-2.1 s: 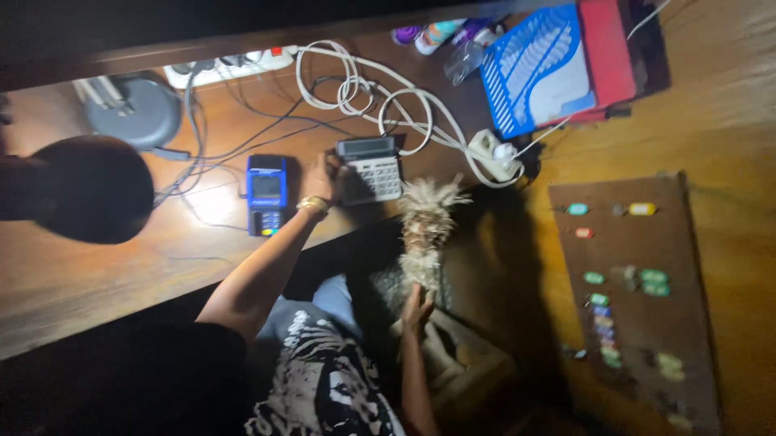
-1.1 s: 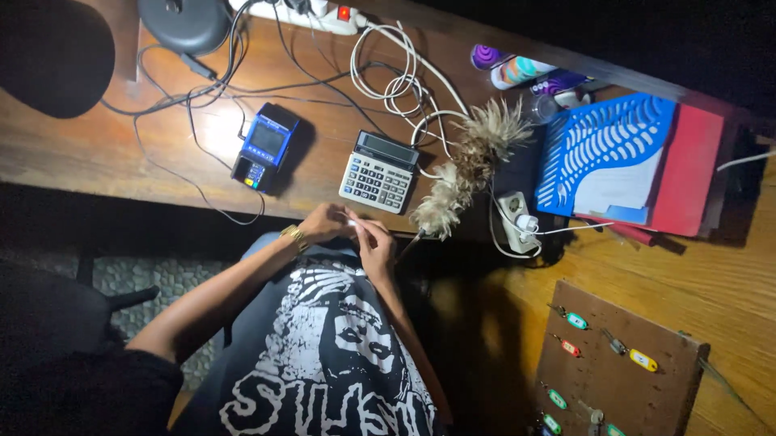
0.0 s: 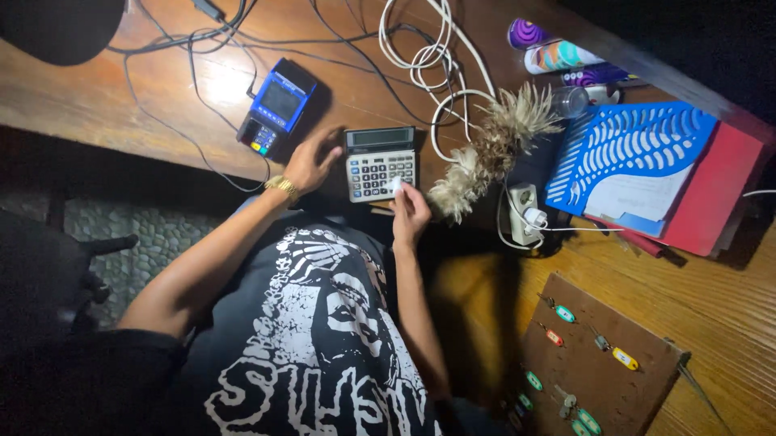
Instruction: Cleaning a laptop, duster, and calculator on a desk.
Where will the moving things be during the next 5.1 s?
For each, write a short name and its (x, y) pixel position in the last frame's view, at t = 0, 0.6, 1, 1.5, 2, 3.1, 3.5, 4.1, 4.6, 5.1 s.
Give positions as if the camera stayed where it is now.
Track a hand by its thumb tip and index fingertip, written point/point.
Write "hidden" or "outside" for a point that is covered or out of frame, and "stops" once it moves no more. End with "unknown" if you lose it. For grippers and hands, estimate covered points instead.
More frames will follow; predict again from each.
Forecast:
small white tissue wad: (395, 185) (376, 151) (364, 157) (356, 151) (364, 147) (371, 161) (398, 142) (403, 130) (396, 131) (366, 153)
left hand: (339, 154)/(337, 142) (338, 157)/(337, 153) (340, 158)/(338, 159) (338, 158)/(337, 159) (342, 158)/(340, 159) stops
right hand: (402, 192)/(404, 186) (379, 157)/(375, 150) (362, 163)/(360, 158) (354, 155)/(351, 155) (371, 150)/(367, 148) (373, 166)/(373, 156) (393, 142)/(390, 141) (404, 134)/(402, 136) (394, 132)/(396, 126) (366, 166)/(361, 153)

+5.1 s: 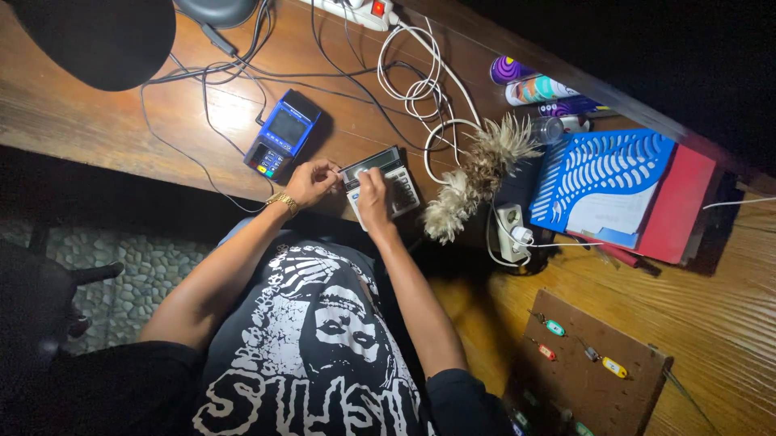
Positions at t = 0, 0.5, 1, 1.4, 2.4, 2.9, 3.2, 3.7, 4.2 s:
silver desktop calculator: (382, 185) (373, 191) (309, 188) (283, 170) (256, 178) (250, 183) (260, 185) (288, 233) (311, 234)
small white tissue wad: (363, 174) (392, 179) (356, 177) (234, 48) hidden hidden (336, 161) (332, 206) (256, 246)
black desk lamp: (99, 36) (99, 36) (99, 36) (99, 36) (98, 41) (109, 49) stops
left hand: (339, 176)/(340, 176) (350, 179)/(354, 176) (260, 168)/(278, 166) (228, 150)/(246, 149) (202, 140)/(225, 151) (195, 149)/(215, 152) (196, 173)/(222, 167) (229, 221)/(257, 214) (251, 230)/(273, 225)
right hand: (363, 186)/(358, 175) (390, 182)/(391, 177) (373, 163)/(357, 165) (180, 53)/outside (42, 2)/(102, 6) (117, 7)/outside (334, 157)/(325, 151) (339, 207)/(331, 194) (260, 255)/(251, 250)

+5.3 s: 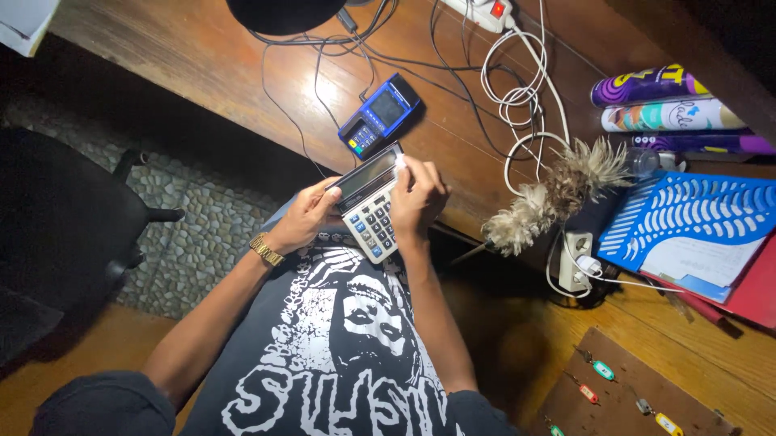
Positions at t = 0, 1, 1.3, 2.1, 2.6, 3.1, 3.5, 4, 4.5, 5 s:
silver desktop calculator: (375, 206) (386, 178) (389, 183) (389, 168) (390, 172) (386, 191) (386, 181) stops
small white tissue wad: (400, 163) (365, 151) (447, 132) (367, 173) (389, 181) (412, 189) (372, 203) (378, 204) (415, 188) (363, 190)
left hand: (338, 191)/(356, 186) (341, 167)/(357, 159) (342, 166)/(361, 160) (345, 163)/(362, 157) (338, 160)/(358, 158) (336, 162)/(356, 168) (339, 173)/(359, 167) (340, 179)/(358, 166) (335, 166)/(356, 162) (340, 171)/(356, 163)
right hand: (401, 168)/(402, 160) (369, 159)/(367, 150) (449, 130)/(450, 125) (369, 181)/(367, 172) (368, 191)/(365, 181) (409, 192)/(413, 184) (372, 205)/(370, 195) (376, 200)/(376, 192) (415, 192)/(419, 183) (366, 195)/(366, 187)

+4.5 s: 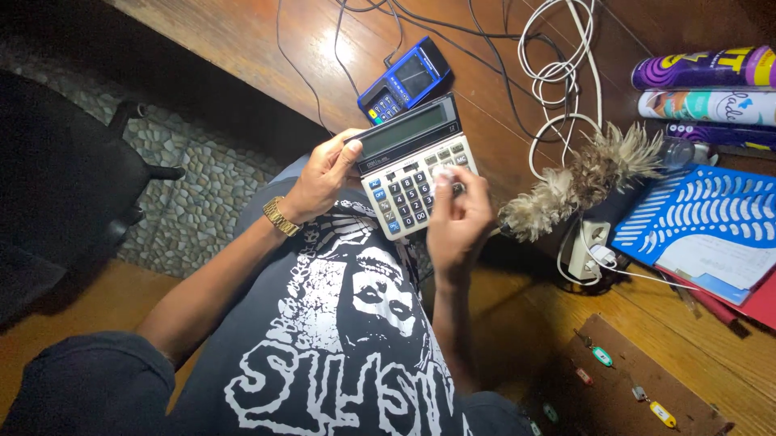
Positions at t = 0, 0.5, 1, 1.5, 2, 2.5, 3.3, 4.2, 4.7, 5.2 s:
silver desktop calculator: (415, 167) (414, 160) (412, 168) (408, 156) (405, 156) (397, 156) (397, 167) (407, 160) (407, 160) (388, 165)
small white tissue wad: (443, 174) (387, 173) (405, 188) (386, 169) (386, 173) (411, 161) (419, 170) (396, 182) (405, 169) (465, 179)
left hand: (357, 144)/(379, 140) (362, 150)/(378, 141) (366, 154)/(382, 145) (359, 145)/(375, 136) (355, 142)/(374, 138) (352, 140)/(370, 133) (354, 143)/(368, 139) (363, 148)/(374, 140) (363, 140)/(374, 135) (343, 120)/(360, 135)
right hand: (443, 178)/(447, 169) (390, 179)/(391, 170) (395, 175)/(404, 177) (385, 169)/(390, 164) (387, 174)/(389, 163) (416, 170)/(420, 161) (425, 175)/(425, 166) (387, 176)/(393, 169) (403, 171)/(406, 163) (475, 178)/(475, 169)

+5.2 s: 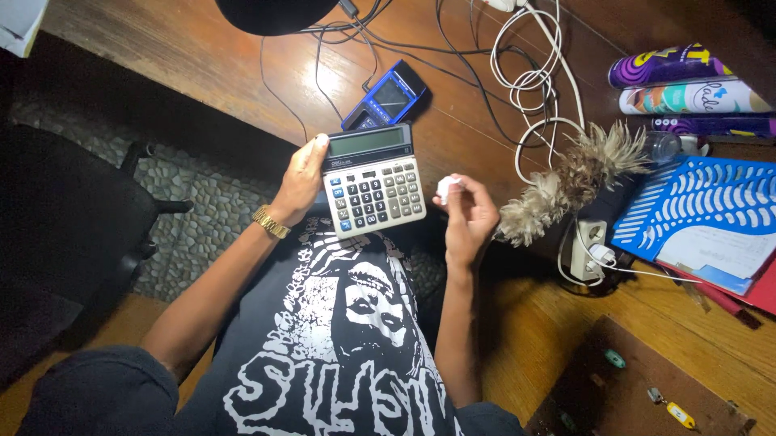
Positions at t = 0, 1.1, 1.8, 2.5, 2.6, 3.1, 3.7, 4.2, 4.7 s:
silver desktop calculator: (372, 180) (372, 181) (378, 175) (384, 168) (384, 170) (388, 177) (378, 165) (377, 168) (372, 158)
small white tissue wad: (447, 188) (380, 188) (394, 177) (392, 163) (393, 169) (397, 174) (405, 176) (392, 173) (385, 201)
left hand: (324, 142)/(343, 155) (335, 127)/(356, 163) (341, 122)/(361, 154) (341, 114)/(364, 146) (340, 117)/(363, 149) (353, 126)/(371, 154) (340, 114)/(361, 142) (335, 119)/(355, 150) (320, 106)/(347, 134)
right hand: (456, 186)/(456, 177) (379, 189)/(380, 187) (387, 189)/(385, 182) (388, 178)/(387, 165) (389, 181)/(388, 170) (393, 186)/(394, 177) (404, 182)/(405, 173) (387, 184)/(385, 180) (381, 201)/(380, 196)

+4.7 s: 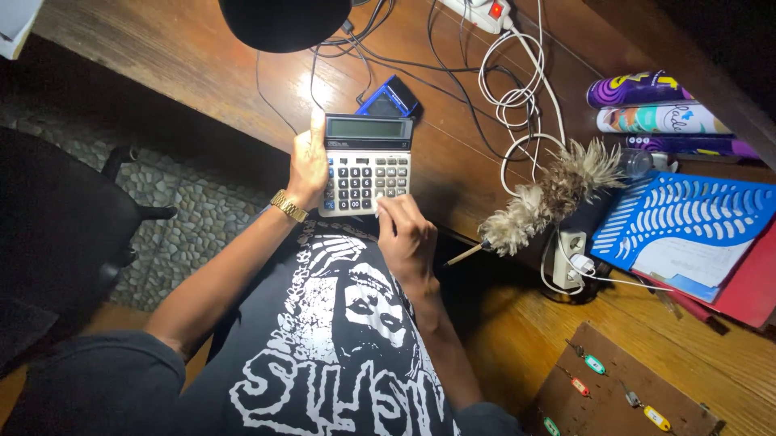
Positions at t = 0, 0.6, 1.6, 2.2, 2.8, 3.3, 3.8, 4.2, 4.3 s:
silver desktop calculator: (366, 166) (376, 167) (388, 176) (376, 171) (383, 154) (379, 158) (379, 167) stops
small white tissue wad: (381, 208) (404, 199) (364, 186) (347, 235) (352, 219) (357, 205) (361, 218) (373, 205) (376, 202)
left hand: (316, 115)/(342, 143) (315, 117)/(359, 134) (333, 127)/(370, 141) (319, 125)/(358, 139) (318, 124)/(353, 135) (315, 123)/(349, 133) (316, 124)/(352, 139) (323, 122)/(361, 137) (321, 120)/(361, 135)
right hand: (376, 209)/(376, 204) (405, 211)/(405, 195) (361, 197)/(357, 192) (353, 234)/(350, 227) (348, 223)/(343, 211) (357, 216)/(357, 206) (367, 217)/(364, 214) (351, 219)/(349, 214) (359, 215)/(355, 211)

